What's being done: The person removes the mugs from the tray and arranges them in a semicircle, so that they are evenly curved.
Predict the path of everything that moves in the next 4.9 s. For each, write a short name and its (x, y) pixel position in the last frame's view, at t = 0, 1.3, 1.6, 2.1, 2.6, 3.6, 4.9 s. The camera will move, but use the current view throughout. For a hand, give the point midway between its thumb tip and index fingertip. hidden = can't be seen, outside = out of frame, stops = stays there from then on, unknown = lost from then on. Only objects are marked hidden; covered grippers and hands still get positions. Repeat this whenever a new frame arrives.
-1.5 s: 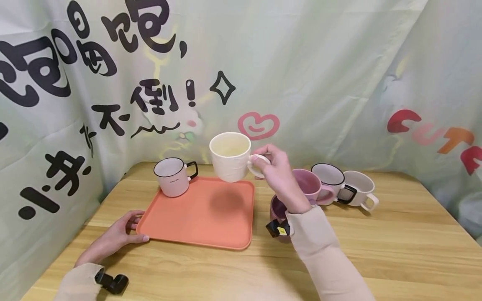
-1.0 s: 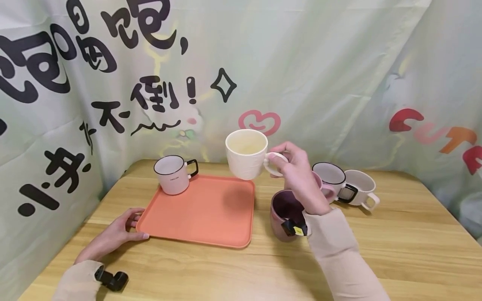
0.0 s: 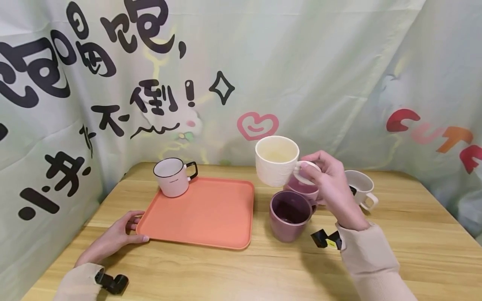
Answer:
large cream mug: (276, 161) (316, 172) (331, 172) (358, 177) (379, 183) (407, 187) (402, 206)
right hand: (306, 164) (347, 177) (363, 178) (391, 184) (417, 192) (447, 198) (440, 211)

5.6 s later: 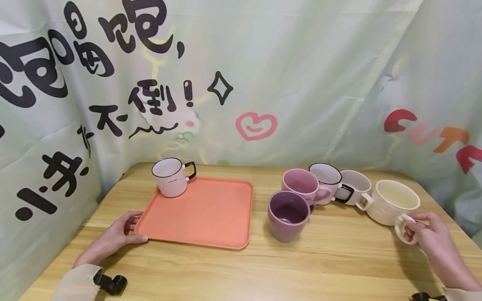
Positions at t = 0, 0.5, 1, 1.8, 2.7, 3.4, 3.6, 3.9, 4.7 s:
right hand: (412, 219) (409, 219) (412, 222) (402, 169) (338, 140) (298, 133) (288, 133) (274, 133) (246, 136)

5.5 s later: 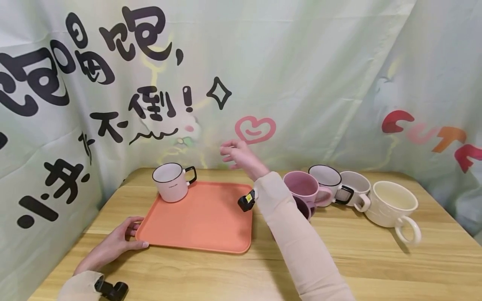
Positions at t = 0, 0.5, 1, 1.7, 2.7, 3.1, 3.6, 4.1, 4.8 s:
white mug with black rim and handle: (170, 182) (170, 182) (170, 182) (170, 182) (170, 182) (173, 186) (177, 184) (178, 180) (193, 171)
right hand: (223, 148) (213, 155) (202, 161) (197, 167) (195, 171) (189, 180) (192, 182) (196, 177) (212, 168)

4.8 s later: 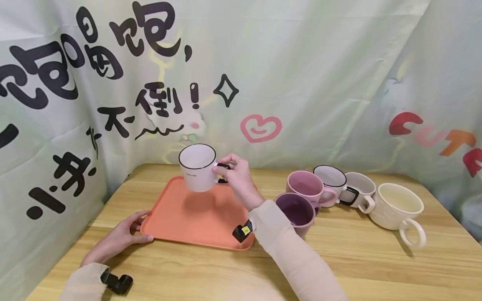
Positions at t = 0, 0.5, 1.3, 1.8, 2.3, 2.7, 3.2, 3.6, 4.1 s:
white mug with black rim and handle: (199, 168) (211, 160) (232, 153) (251, 152) (263, 154) (275, 155) (290, 160) (300, 163) (317, 165)
right hand: (217, 166) (231, 159) (253, 153) (273, 153) (287, 155) (300, 157) (315, 161) (325, 164) (345, 169)

